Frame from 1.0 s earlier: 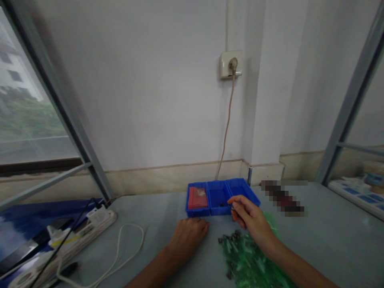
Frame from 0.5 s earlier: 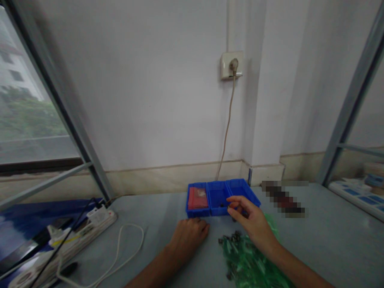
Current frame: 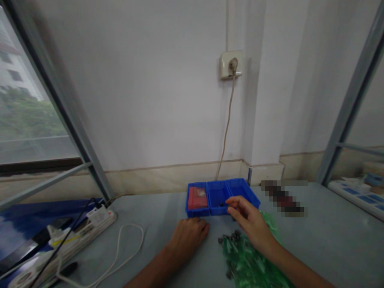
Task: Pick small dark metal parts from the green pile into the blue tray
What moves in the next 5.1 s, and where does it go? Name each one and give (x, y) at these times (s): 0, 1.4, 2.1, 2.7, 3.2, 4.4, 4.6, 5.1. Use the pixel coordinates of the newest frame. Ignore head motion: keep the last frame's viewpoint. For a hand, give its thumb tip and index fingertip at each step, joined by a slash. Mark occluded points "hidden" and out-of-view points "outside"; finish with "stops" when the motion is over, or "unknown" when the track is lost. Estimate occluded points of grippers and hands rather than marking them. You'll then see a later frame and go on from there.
right hand: (229, 208)/(227, 204) (234, 200)/(230, 202) (230, 206)/(229, 203) (233, 200)/(230, 202) (229, 209)/(229, 204) (231, 205)/(228, 204) (229, 209)/(227, 205) (230, 206)/(227, 203)

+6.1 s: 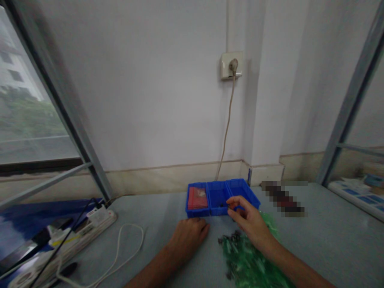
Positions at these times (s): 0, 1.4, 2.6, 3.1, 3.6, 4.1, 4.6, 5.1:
small dark metal part: (229, 206) (229, 205) (227, 211) (228, 208) (226, 214) (227, 210) stops
right hand: (228, 209)/(227, 204) (230, 205)/(228, 204) (228, 209)/(223, 210) (230, 206)/(226, 206) (225, 220)/(224, 209) (229, 208)/(224, 209) stops

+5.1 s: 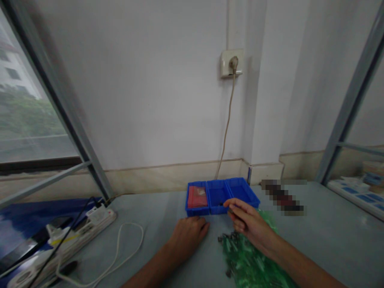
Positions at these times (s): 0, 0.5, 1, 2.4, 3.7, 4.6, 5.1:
left hand: (208, 224)/(204, 230) (207, 224)/(204, 230) (207, 224)/(204, 230) (207, 224)/(204, 230) (210, 230)/(210, 226) (208, 228)/(205, 229) (206, 225)/(202, 228)
right hand: (230, 205)/(225, 207) (227, 214)/(225, 205) (230, 204)/(225, 204) (231, 204)/(227, 206) (234, 208)/(227, 204) (220, 238)/(218, 242) (220, 238)/(213, 242)

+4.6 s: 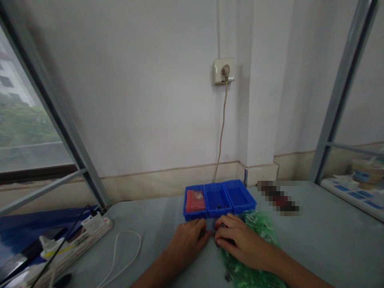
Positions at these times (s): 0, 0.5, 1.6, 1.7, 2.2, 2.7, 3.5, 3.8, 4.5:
small dark metal part: (214, 231) (213, 230) (227, 206) (228, 204) (231, 202) (229, 202) (229, 203) (228, 205) (227, 207)
right hand: (219, 242)/(217, 246) (219, 242)/(212, 246) (226, 207)/(228, 210) (227, 205)/(229, 209) (230, 201)/(229, 205) (230, 203)/(228, 202) (231, 203)/(228, 205) (230, 203)/(228, 204) (227, 208)/(227, 207)

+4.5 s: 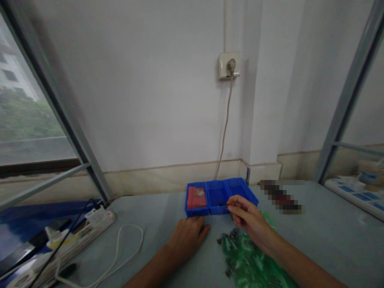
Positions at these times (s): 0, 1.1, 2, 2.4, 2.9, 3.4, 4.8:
left hand: (208, 226)/(203, 231) (208, 226)/(203, 230) (209, 226)/(204, 230) (208, 226)/(203, 230) (209, 227)/(204, 230) (208, 226)/(203, 230) (211, 230)/(216, 230)
right hand: (229, 206)/(229, 204) (229, 206)/(229, 203) (234, 200)/(231, 201) (230, 204)/(228, 199) (226, 211)/(227, 208) (231, 202)/(232, 208) (226, 212)/(224, 211)

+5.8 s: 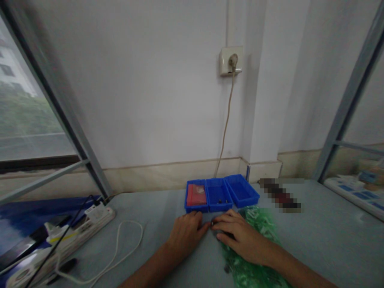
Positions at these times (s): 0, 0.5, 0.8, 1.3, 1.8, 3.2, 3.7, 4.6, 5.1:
small dark metal part: (212, 224) (213, 224) (215, 224) (222, 212) (228, 202) (233, 198) (230, 199) (227, 205) (231, 199)
left hand: (207, 223)/(201, 225) (207, 223)/(202, 225) (207, 223)/(202, 225) (208, 223)/(203, 226) (208, 224)/(203, 226) (217, 241)/(220, 239) (210, 236)/(216, 236) (213, 238)/(219, 235) (213, 236)/(215, 237)
right hand: (218, 235)/(210, 235) (219, 233)/(213, 232) (220, 230)/(213, 228) (224, 214)/(220, 213) (230, 199)/(227, 204) (234, 195)/(231, 201) (232, 198)/(229, 199) (225, 207)/(228, 206) (232, 198)/(229, 200)

